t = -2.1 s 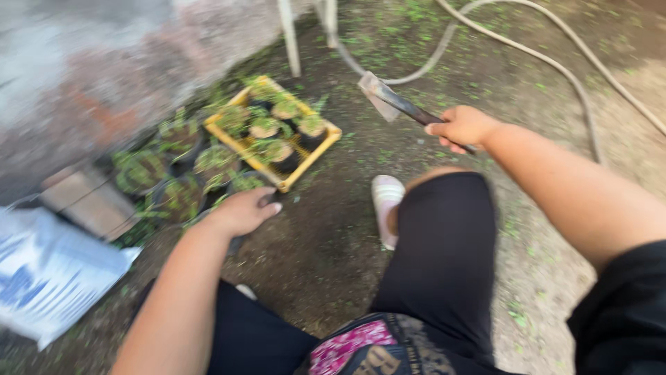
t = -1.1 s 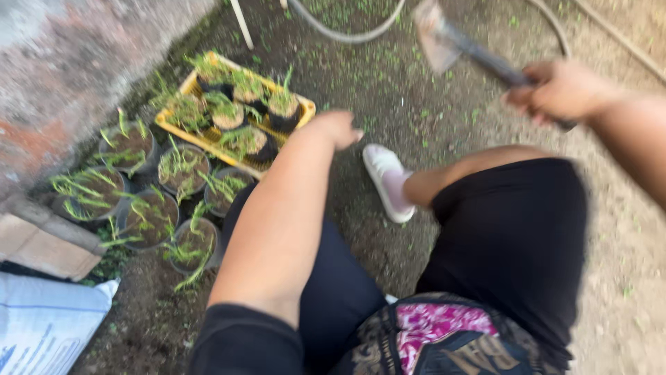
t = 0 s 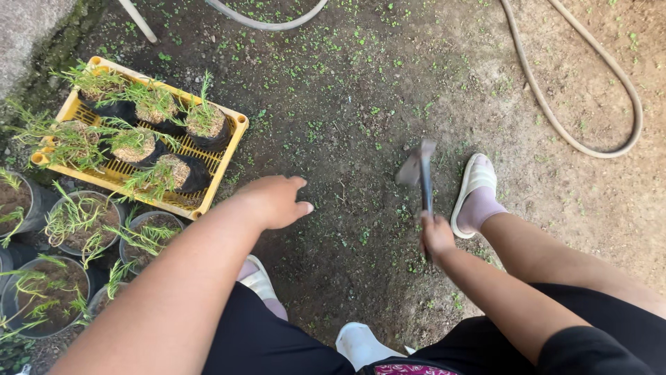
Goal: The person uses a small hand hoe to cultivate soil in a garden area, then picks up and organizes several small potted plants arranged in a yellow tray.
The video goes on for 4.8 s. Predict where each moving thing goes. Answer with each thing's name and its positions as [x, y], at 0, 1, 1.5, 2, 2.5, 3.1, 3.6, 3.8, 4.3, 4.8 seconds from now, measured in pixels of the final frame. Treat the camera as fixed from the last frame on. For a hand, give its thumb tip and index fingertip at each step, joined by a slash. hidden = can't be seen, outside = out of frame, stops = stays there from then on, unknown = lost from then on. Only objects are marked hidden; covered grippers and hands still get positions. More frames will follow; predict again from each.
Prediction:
small hand hoe with dark handle: [426, 182] [411, 173] [435, 150] [414, 207] [432, 182] [437, 211] [456, 260] [451, 269] [440, 271] [418, 213]
left hand: [309, 208]/[300, 181] [298, 214]/[288, 195] [297, 225]/[291, 202] [285, 227]/[279, 199] [280, 230]/[273, 204] [303, 225]/[297, 204] [307, 224]/[300, 202] [309, 224]/[301, 202] [304, 228]/[296, 205] [301, 227]/[294, 202]
right hand: [424, 214]/[423, 227] [408, 194]/[410, 213] [433, 171]/[436, 186] [413, 234]/[415, 245] [427, 201]/[428, 213] [435, 234]/[438, 253] [454, 273]/[451, 291] [445, 286]/[440, 303] [436, 287]/[433, 305] [418, 239]/[420, 252]

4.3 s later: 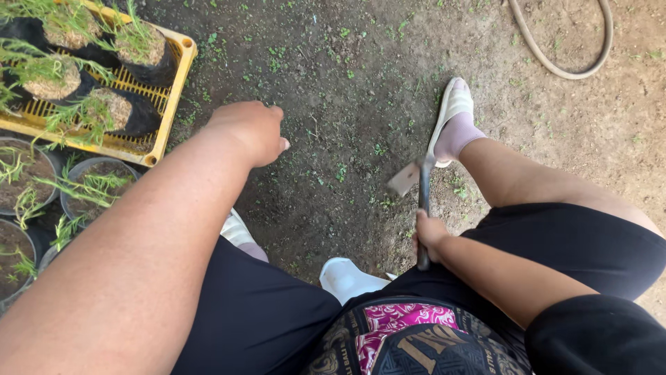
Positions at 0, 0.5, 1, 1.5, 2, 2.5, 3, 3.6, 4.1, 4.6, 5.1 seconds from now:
small hand hoe with dark handle: [424, 196] [404, 136] [370, 134] [364, 168] [365, 175] [312, 153] [290, 130] [319, 156] [315, 176] [281, 181] [292, 140]
left hand: [283, 144]/[271, 119] [280, 143]/[269, 116] [272, 138]/[264, 109] [260, 142]/[248, 116] [260, 140]/[245, 117] [253, 138]/[239, 119] [249, 138]/[237, 120] [244, 141]/[229, 120] [241, 141]/[225, 128] [237, 140]/[223, 129] [224, 124]/[209, 109]
right hand: [419, 211]/[416, 228] [402, 163]/[404, 177] [377, 165]/[382, 178] [379, 193]/[389, 201] [383, 199]/[393, 207] [328, 181]/[340, 181] [308, 164]/[316, 169] [328, 176]/[339, 184] [336, 198]/[345, 193] [304, 193]/[315, 191] [312, 160]/[322, 169]

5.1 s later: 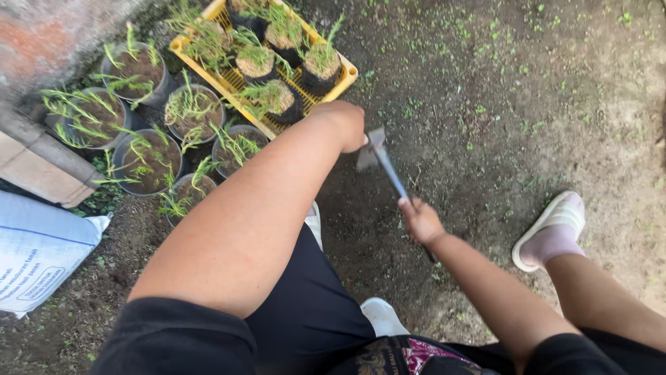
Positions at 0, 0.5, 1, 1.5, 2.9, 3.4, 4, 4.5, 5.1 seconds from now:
small hand hoe with dark handle: [393, 178] [399, 168] [408, 147] [432, 100] [436, 102] [436, 160] [486, 131] [483, 164] [538, 155]
left hand: [362, 142]/[354, 127] [335, 111]/[317, 98] [332, 119]/[316, 103] [353, 132]/[339, 115] [353, 133]/[345, 109] [355, 133]/[346, 110] [353, 136]/[347, 112] stops
right hand: [402, 202]/[405, 214] [409, 189]/[414, 204] [408, 166]/[414, 179] [430, 114]/[428, 132] [433, 123]/[434, 142] [431, 180]/[429, 196] [477, 144]/[477, 160] [473, 181]/[467, 197] [519, 164]/[507, 177]

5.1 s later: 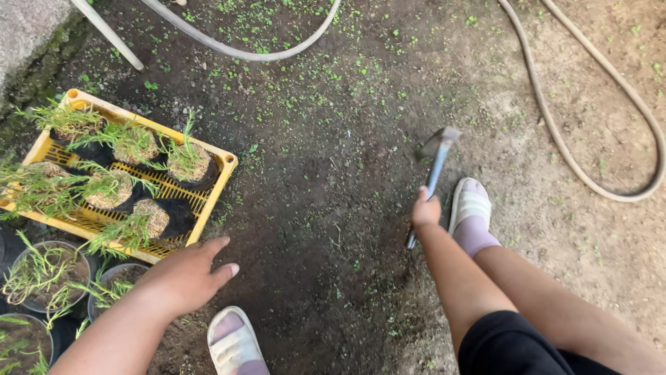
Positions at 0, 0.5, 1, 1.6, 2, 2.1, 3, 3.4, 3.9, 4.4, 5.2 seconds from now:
small hand hoe with dark handle: [435, 172] [418, 184] [403, 205] [376, 180] [369, 206] [363, 178] [282, 139] [293, 188] [270, 156] [308, 182] [332, 210]
left hand: [234, 269]/[223, 239] [238, 272]/[228, 238] [238, 274]/[228, 241] [240, 273]/[231, 241] [235, 270]/[220, 240] [233, 270]/[217, 241] [231, 276]/[215, 250] [230, 276]/[213, 250] [227, 279]/[210, 255] [226, 279]/[210, 250] [219, 282]/[205, 256]
right hand: [423, 186]/[418, 200] [405, 198]/[400, 215] [388, 218]/[384, 231] [370, 199]/[372, 210] [366, 231]/[370, 243] [359, 199]/[363, 213] [289, 160]/[293, 175] [301, 209]/[311, 215] [278, 168]/[286, 182] [320, 199]/[327, 214] [338, 226]/[345, 243]

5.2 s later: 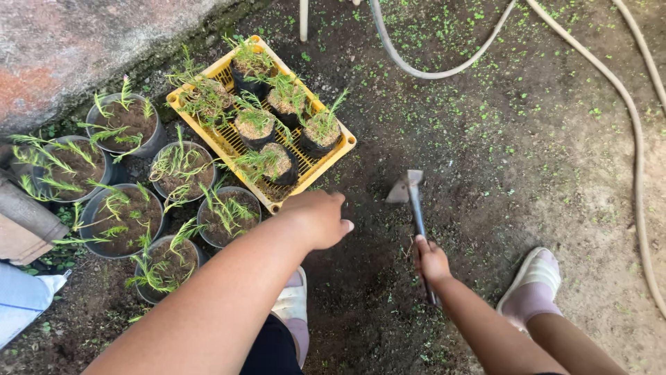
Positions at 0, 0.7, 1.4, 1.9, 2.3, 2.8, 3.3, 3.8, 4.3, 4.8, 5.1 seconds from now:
small hand hoe with dark handle: [418, 218] [393, 228] [381, 209] [379, 230] [397, 270] [409, 232] [391, 211] [378, 220] [377, 227] [377, 217] [360, 191]
left hand: [347, 226]/[335, 201] [338, 223]/[325, 193] [328, 204]/[311, 183] [300, 188]/[285, 166] [264, 178]/[255, 151] [277, 217]/[272, 210] [300, 197]/[304, 201] [290, 191]/[297, 197] [289, 192]/[292, 193] [281, 186]/[284, 187] [278, 183]/[280, 184]
right hand: [418, 234]/[417, 253] [391, 249]/[392, 262] [379, 229]/[381, 242] [382, 252]/[384, 264] [397, 291]/[399, 303] [396, 252]/[403, 256] [382, 238]/[389, 240] [366, 252]/[375, 249] [367, 253]/[377, 256] [367, 243]/[378, 251] [348, 216]/[356, 221]

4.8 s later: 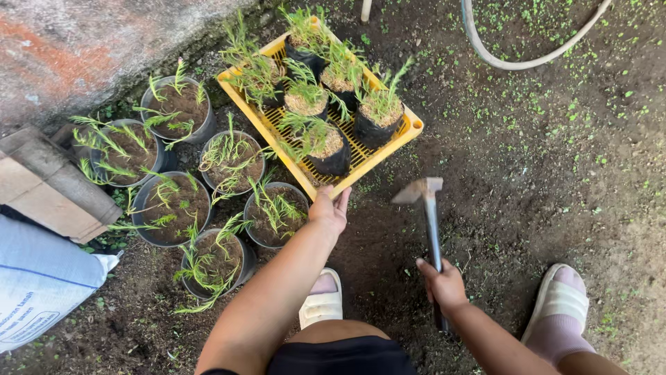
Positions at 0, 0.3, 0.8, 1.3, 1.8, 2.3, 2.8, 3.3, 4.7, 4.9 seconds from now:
small hand hoe with dark handle: [433, 235] [416, 204] [402, 236] [379, 247] [372, 234] [414, 203] [433, 247] [423, 271] [467, 231] [497, 210]
yellow plastic tray of seedlings: [321, 106] [323, 108] [320, 106] [320, 110] [319, 110] [318, 116] [320, 122] stops
left hand: [329, 186]/[332, 187] [327, 183]/[329, 184] [328, 181]/[329, 182] [327, 182]/[329, 183] [325, 183]/[326, 183] [327, 188]/[328, 190] [335, 210]/[339, 209] [357, 245]/[356, 238] [344, 254]/[343, 235] [347, 254]/[344, 233]
right hand: [418, 263]/[429, 273] [399, 229]/[407, 235] [405, 271]/[411, 272] [392, 286]/[398, 285] [391, 269]/[396, 266] [410, 239]/[415, 237] [428, 287]/[434, 282] [424, 312]/[429, 308] [460, 253]/[467, 265] [489, 233]/[492, 249]

